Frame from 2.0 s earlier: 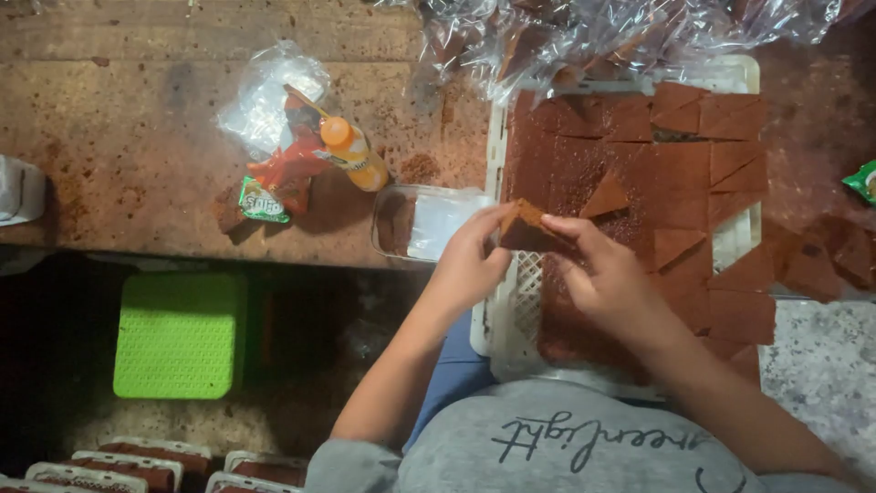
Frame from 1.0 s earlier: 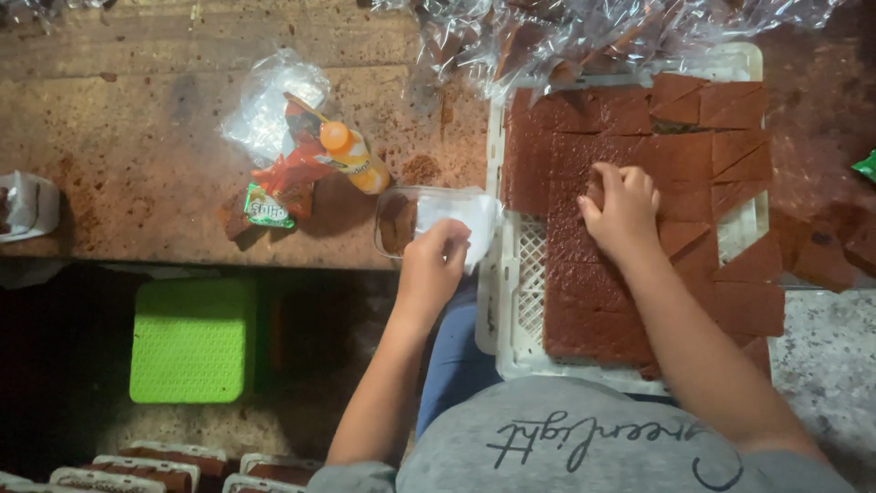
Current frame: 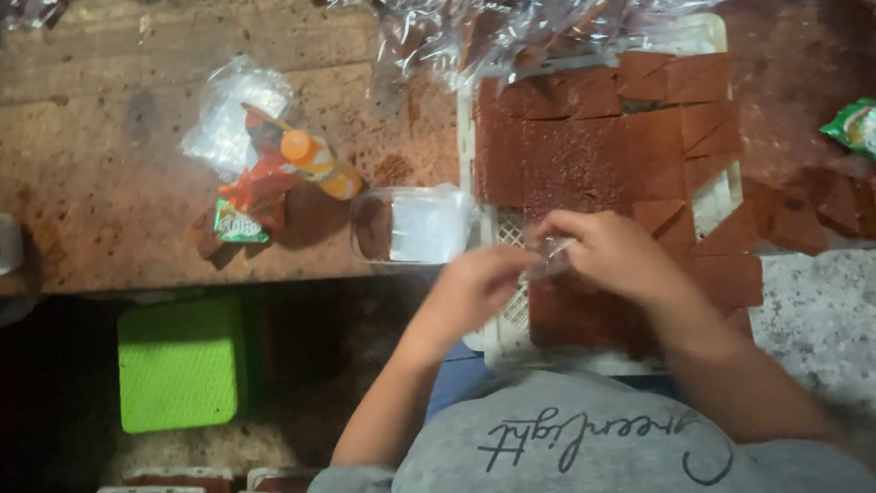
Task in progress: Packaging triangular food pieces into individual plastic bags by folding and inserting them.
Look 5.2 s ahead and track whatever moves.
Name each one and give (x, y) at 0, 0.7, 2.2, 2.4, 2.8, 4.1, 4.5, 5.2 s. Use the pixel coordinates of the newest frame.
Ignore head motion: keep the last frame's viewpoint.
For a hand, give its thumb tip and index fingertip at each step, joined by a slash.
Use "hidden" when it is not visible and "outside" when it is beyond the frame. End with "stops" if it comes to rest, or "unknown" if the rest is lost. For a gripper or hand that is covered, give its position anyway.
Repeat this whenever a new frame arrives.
brown triangular food piece: hidden hidden (505, 225) (542, 213) hidden hidden hidden hidden
brown triangular food piece: hidden hidden hidden hidden hidden (509, 163) (526, 208) hidden
small clear plastic bag: hidden hidden (497, 215) (542, 217) hidden hidden hidden hidden
small clear plastic bag: hidden hidden hidden hidden hidden (458, 214) (530, 217) hidden
left hand: (520, 279)/(541, 258) (466, 242)/(473, 231) (487, 237)/(501, 188) (524, 267)/(550, 235) (456, 240)/(452, 238) (460, 244)/(470, 207) (510, 252)/(536, 222) (458, 232)/(460, 183)
right hand: (567, 251)/(537, 242) (601, 260)/(602, 241) (523, 244)/(505, 222) (543, 226)/(536, 205) (525, 223)/(542, 155) (522, 182)/(508, 156) (543, 215)/(504, 195) (503, 239)/(475, 213)

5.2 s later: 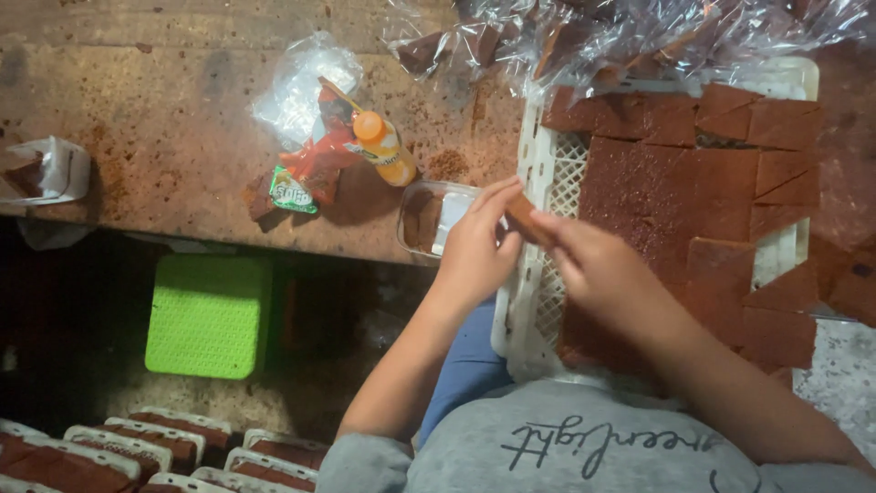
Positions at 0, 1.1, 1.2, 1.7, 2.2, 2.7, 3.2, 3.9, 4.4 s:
brown triangular food piece: hidden (624, 214) (605, 224) hidden hidden hidden hidden hidden hidden
brown triangular food piece: hidden hidden hidden (646, 255) (567, 243) (617, 223) hidden hidden hidden
brown triangular food piece: hidden hidden hidden hidden hidden hidden (661, 265) (623, 231) hidden
brown triangular food piece: hidden hidden hidden hidden hidden hidden (642, 327) (642, 327) (611, 253)
small clear plastic bag: hidden (534, 230) (554, 229) hidden hidden hidden hidden hidden hidden
small clear plastic bag: hidden hidden hidden (505, 218) (530, 237) (615, 224) hidden hidden hidden
small clear plastic bag: hidden hidden hidden hidden hidden (501, 221) (512, 235) (623, 231) hidden
left hand: (510, 236)/(521, 188) (521, 249)/(546, 228) (539, 253)/(567, 220) (509, 261)/(511, 241) (517, 263)/(537, 227) (497, 258)/(507, 242) (513, 251)/(521, 243) (480, 276)/(502, 255) (509, 244)/(519, 232)
right hand: (554, 251)/(531, 220) (632, 221)/(642, 193) (625, 250)/(624, 219) (681, 216)/(671, 163) (582, 271)/(557, 234) (582, 323)/(560, 283) (670, 282)/(681, 264) (640, 277)/(595, 227) (612, 271)/(616, 242)

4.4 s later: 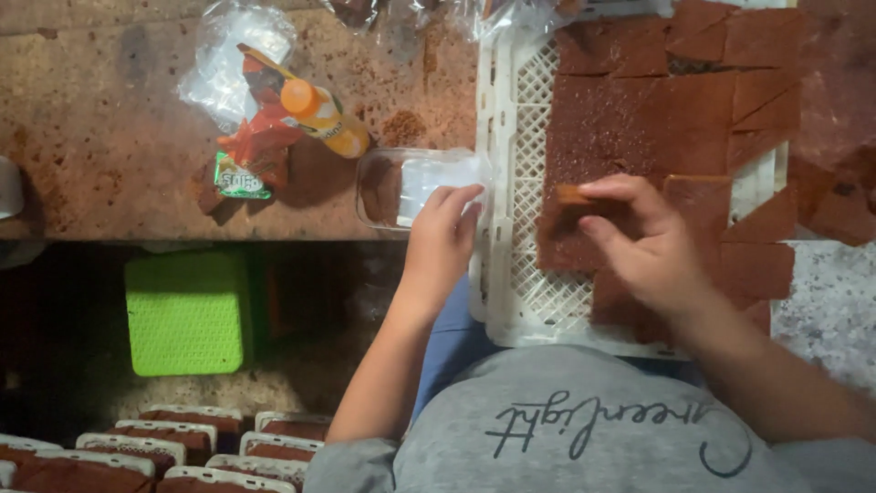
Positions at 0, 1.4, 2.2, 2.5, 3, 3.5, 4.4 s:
brown triangular food piece: hidden hidden (541, 227) (494, 200) (501, 193) (614, 157) hidden
small clear plastic bag: hidden hidden (490, 211) (488, 194) (485, 177) (614, 152) hidden
left hand: (474, 207)/(482, 193) (549, 214)/(565, 178) (482, 229)/(502, 200) (529, 236)/(548, 177) (519, 230)/(548, 207) (476, 231)/(478, 206) (468, 228)/(479, 224)
right hand: (581, 225)/(582, 194) (574, 256)/(548, 212) (570, 258)/(557, 212) (557, 252)/(540, 212) (547, 233)/(546, 224) (630, 174)/(607, 156) (684, 222)/(708, 214)

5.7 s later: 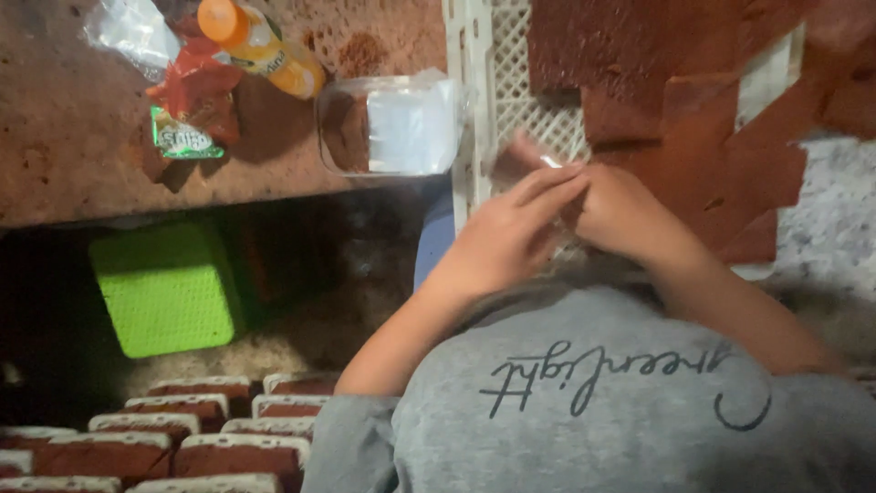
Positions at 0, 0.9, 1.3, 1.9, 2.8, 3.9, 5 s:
brown triangular food piece: hidden (589, 132) (525, 93) hidden hidden hidden hidden
brown triangular food piece: hidden hidden hidden (565, 49) (535, 137) hidden hidden
small clear plastic bag: hidden (454, 140) (548, 100) hidden hidden hidden hidden
left hand: (553, 227)/(592, 179) (455, 159)/(486, 128) (557, 186)/(604, 151) (432, 142)/(436, 130) (497, 172)/(504, 107) (477, 132)/(475, 64) (434, 161)/(448, 153)
right hand: (557, 206)/(525, 181) (580, 167)/(576, 91) (556, 128)/(569, 69) (558, 92)/(566, 74) (536, 171)/(520, 157) (508, 157)/(496, 99) (555, 71)/(573, 45)

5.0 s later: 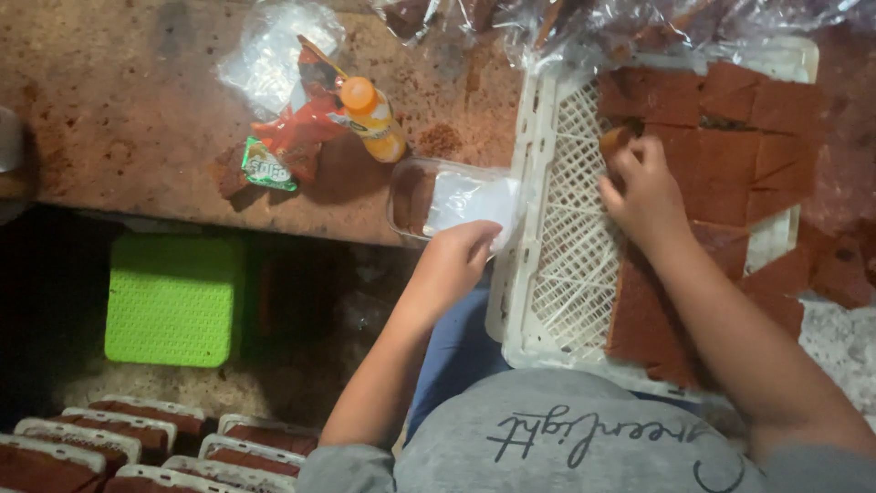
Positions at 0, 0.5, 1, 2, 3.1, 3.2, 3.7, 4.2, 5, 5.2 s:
brown triangular food piece: hidden hidden hidden hidden (604, 219) (607, 234) (624, 231) (614, 243) (572, 204) hidden
small clear plastic bag: hidden hidden hidden (490, 219) (510, 206) (512, 203) (512, 194) (497, 203) (583, 223) hidden
left hand: (487, 241)/(499, 237) (582, 252)/(604, 212) (524, 220)/(506, 223) (495, 254)/(493, 243) (507, 206)/(502, 195) (488, 211)/(499, 183) (506, 207)/(483, 193) (515, 218)/(511, 225) (571, 270)/(599, 236) (537, 271)/(508, 221)
right hand: (598, 192)/(616, 175) (616, 267)/(590, 245) (570, 251)/(572, 202) (627, 115)/(603, 84) (641, 239)/(616, 202) (638, 246)/(619, 217) (637, 248)/(649, 225) (628, 260)/(635, 232) (620, 213)/(617, 177) (670, 163)/(661, 118)

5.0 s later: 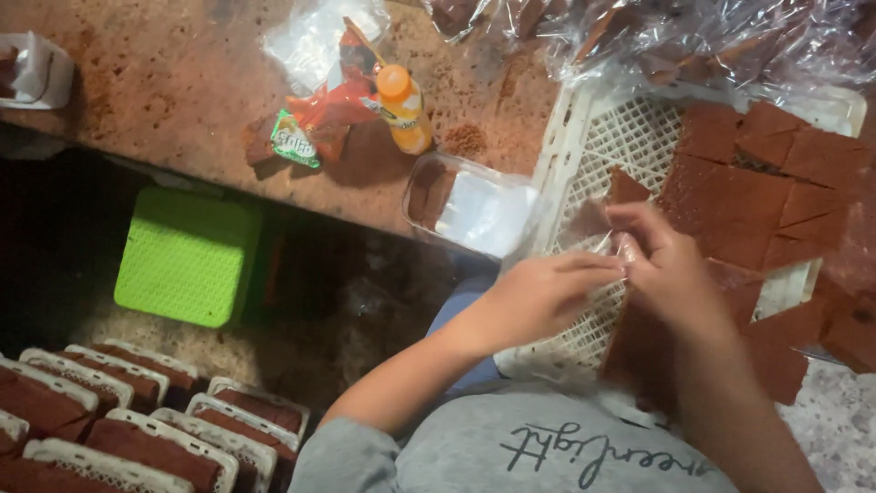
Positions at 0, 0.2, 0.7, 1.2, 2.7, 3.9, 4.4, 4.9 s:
brown triangular food piece: (627, 188) (627, 188) (605, 223) (594, 252) hidden hidden hidden hidden
brown triangular food piece: hidden hidden hidden hidden hidden (643, 319) (558, 228) hidden
small clear plastic bag: hidden (512, 210) (516, 209) (531, 211) hidden hidden hidden hidden
small clear plastic bag: hidden hidden hidden hidden hidden (513, 217) (556, 225) hidden
left hand: (578, 288)/(611, 258) (543, 284)/(523, 230) (521, 231)/(520, 225) (524, 233)/(532, 197) (515, 234)/(509, 240) (511, 225)/(507, 222) (582, 285)/(621, 249) (512, 233)/(506, 238)
right hand: (636, 240)/(639, 204) (693, 197)/(692, 152) (616, 245)/(623, 212) (607, 273)/(601, 257) (635, 407)/(625, 362) (658, 307)/(662, 264) (590, 288)/(584, 279) (642, 353)/(626, 293)

